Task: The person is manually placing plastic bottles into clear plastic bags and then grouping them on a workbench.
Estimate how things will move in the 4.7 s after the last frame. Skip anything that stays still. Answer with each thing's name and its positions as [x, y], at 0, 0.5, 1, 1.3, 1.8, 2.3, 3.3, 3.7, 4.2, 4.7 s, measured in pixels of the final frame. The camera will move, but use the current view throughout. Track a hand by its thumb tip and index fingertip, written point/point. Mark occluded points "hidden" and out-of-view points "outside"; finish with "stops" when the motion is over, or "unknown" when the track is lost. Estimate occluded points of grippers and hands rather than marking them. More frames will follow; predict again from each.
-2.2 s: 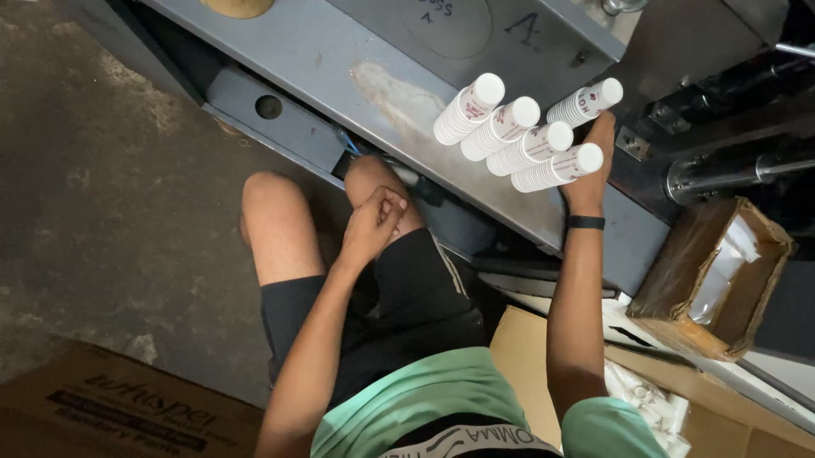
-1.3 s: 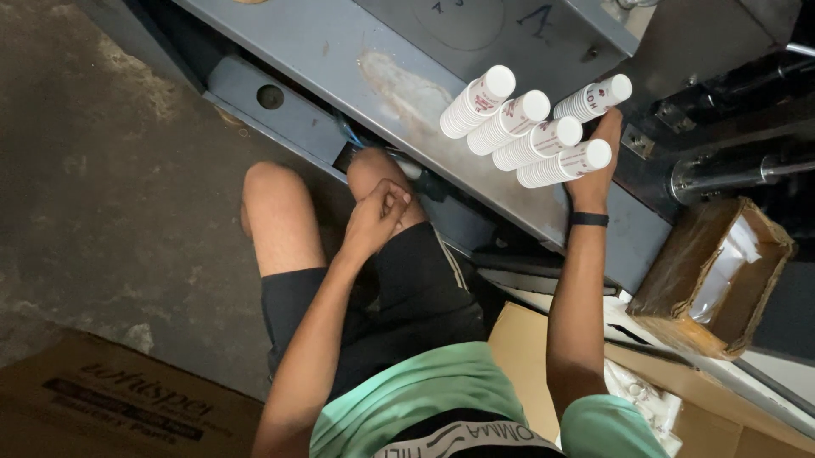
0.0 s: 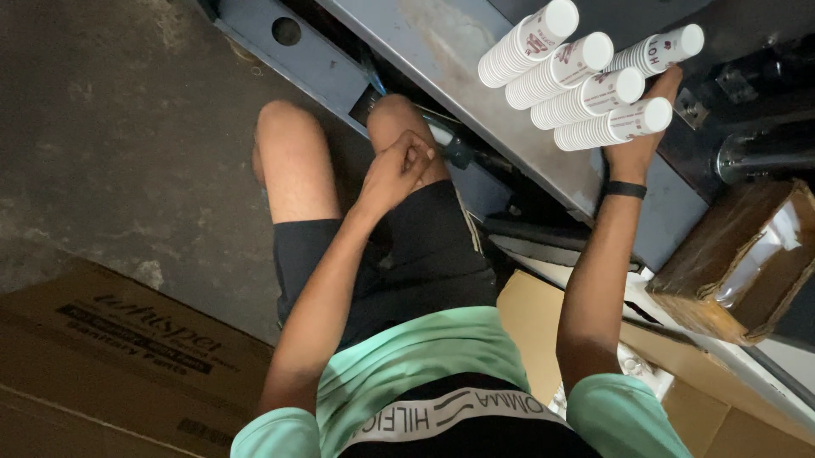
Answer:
right hand: [606, 87]/[664, 58] [616, 91]/[670, 57] [623, 86]/[667, 56] [624, 80]/[660, 59] [611, 83]/[662, 57] [609, 86]/[661, 60] [613, 91]/[662, 62] [612, 81]/[665, 52] [602, 88]/[653, 64] [601, 94]/[648, 77]

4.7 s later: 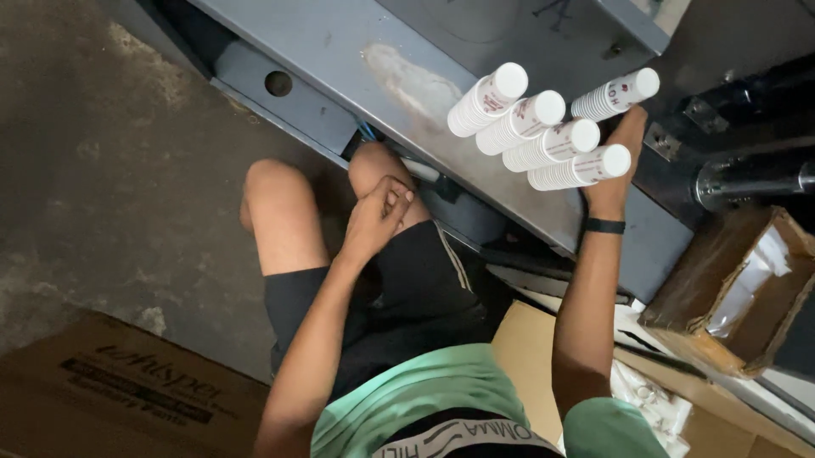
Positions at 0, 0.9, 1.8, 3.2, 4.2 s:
clear plastic bag: hidden hidden [767, 256] [635, 284] [445, 287]
left hand: [410, 195]/[404, 194] [415, 190]/[413, 193] [415, 192]/[412, 196] [488, 257]/[488, 230] [432, 292]/[426, 288]
right hand: [572, 128]/[614, 110] [733, 282]/[737, 282] [729, 277]/[743, 272] [709, 272]/[691, 275] [427, 283]/[444, 241]

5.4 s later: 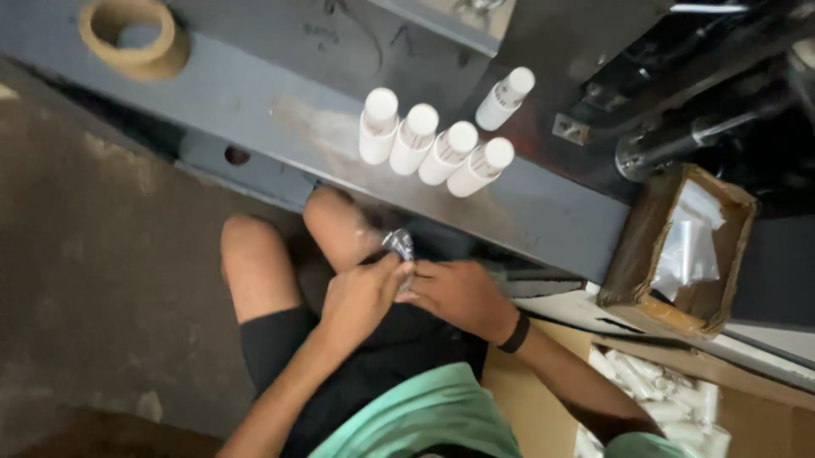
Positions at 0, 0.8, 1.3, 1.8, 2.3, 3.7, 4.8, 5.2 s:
stack of white paper cups: [480, 167] [454, 228] [423, 290] [593, 289] hidden hidden hidden hidden
clear plastic bag: [399, 251] [463, 214] [424, 277] [588, 288] hidden hidden hidden hidden
clear plastic bag: hidden hidden hidden hidden [447, 299] [350, 268] [451, 267] [407, 275]
left hand: [405, 267]/[403, 272] [425, 253]/[428, 223] [404, 298]/[399, 262] [370, 314]/[378, 301] [427, 291]/[418, 297] [391, 287]/[392, 290] [394, 326]/[398, 315] [416, 308]/[390, 316]
right hand: [403, 305]/[406, 287] [458, 275]/[453, 263] [452, 265]/[452, 248] [546, 295]/[565, 270] [458, 323]/[464, 287] [398, 307]/[399, 291] [509, 220]/[532, 222] [395, 344]/[401, 306]

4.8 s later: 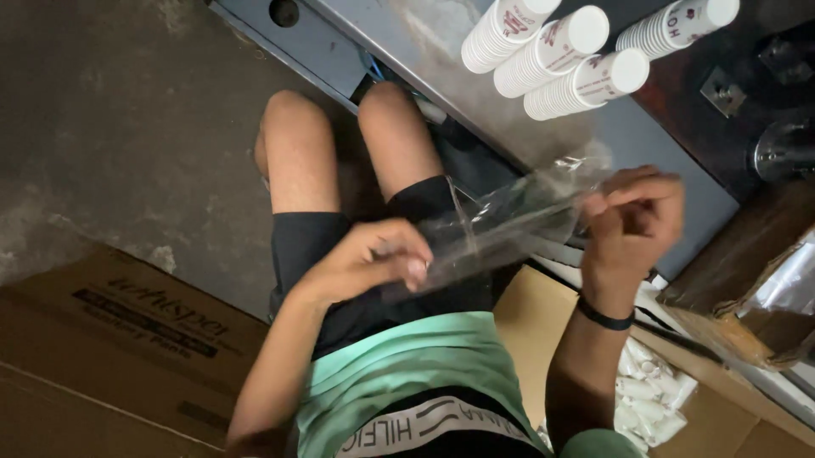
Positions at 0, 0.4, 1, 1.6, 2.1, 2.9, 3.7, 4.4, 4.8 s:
stack of white paper cups: [587, 84] [587, 84] [587, 84] [551, 122] hidden hidden hidden hidden hidden
stack of white paper cups: hidden hidden hidden hidden hidden outside outside [554, 165] [566, 102]
clear plastic bag: [503, 226] [450, 222] [436, 225] [552, 118] hidden hidden hidden hidden hidden
left hand: [418, 273]/[425, 263] [449, 261]/[418, 261] [437, 232]/[437, 232] [492, 173]/[518, 147] [493, 224]/[511, 202] unknown
right hand: [590, 191]/[617, 201] [420, 295]/[435, 255] [450, 248]/[456, 244] [556, 160]/[564, 148] [453, 256]/[458, 244] outside unknown

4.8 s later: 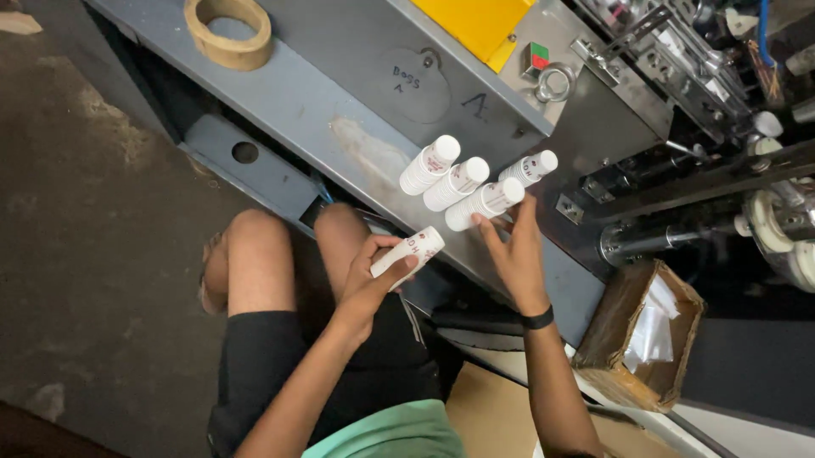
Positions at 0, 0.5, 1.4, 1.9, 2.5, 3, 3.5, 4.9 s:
stack of white paper cups: [528, 169] [528, 169] [539, 171] [556, 190] [491, 268] [509, 227] [508, 227] [516, 227]
short stack of white paper cups: [407, 256] [409, 259] [405, 262] [412, 260] [435, 294] [414, 269] [417, 270] [558, 250]
left hand: [411, 260]/[403, 246] [414, 264]/[407, 252] [408, 265]/[401, 254] [414, 264]/[407, 252] [433, 263]/[442, 266] [421, 265]/[416, 253] [423, 265]/[420, 258] [391, 250]/[408, 261]
right hand: [476, 217]/[505, 190] [501, 202]/[542, 169] [540, 169]/[564, 155] [528, 197]/[560, 180] [477, 286]/[478, 252] [494, 239]/[521, 214] [526, 229]/[570, 200] [559, 264]/[577, 232]

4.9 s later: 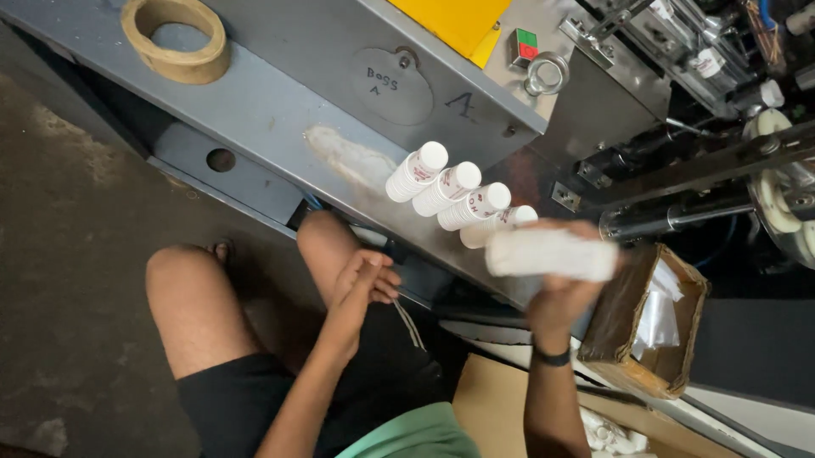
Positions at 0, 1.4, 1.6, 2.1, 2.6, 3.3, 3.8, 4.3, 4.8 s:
short stack of white paper cups: [550, 254] [512, 181] [513, 180] [516, 175] [516, 178] [516, 177] [520, 174] stops
left hand: [372, 257]/[391, 265] [341, 249]/[348, 258] [342, 249]/[349, 257] [345, 245]/[353, 249] stops
right hand: [553, 272]/[570, 231] [499, 191]/[522, 172] [500, 192]/[524, 171] [509, 186]/[527, 173] [502, 190]/[526, 173] [500, 191]/[528, 170] [509, 188]/[528, 173] stops

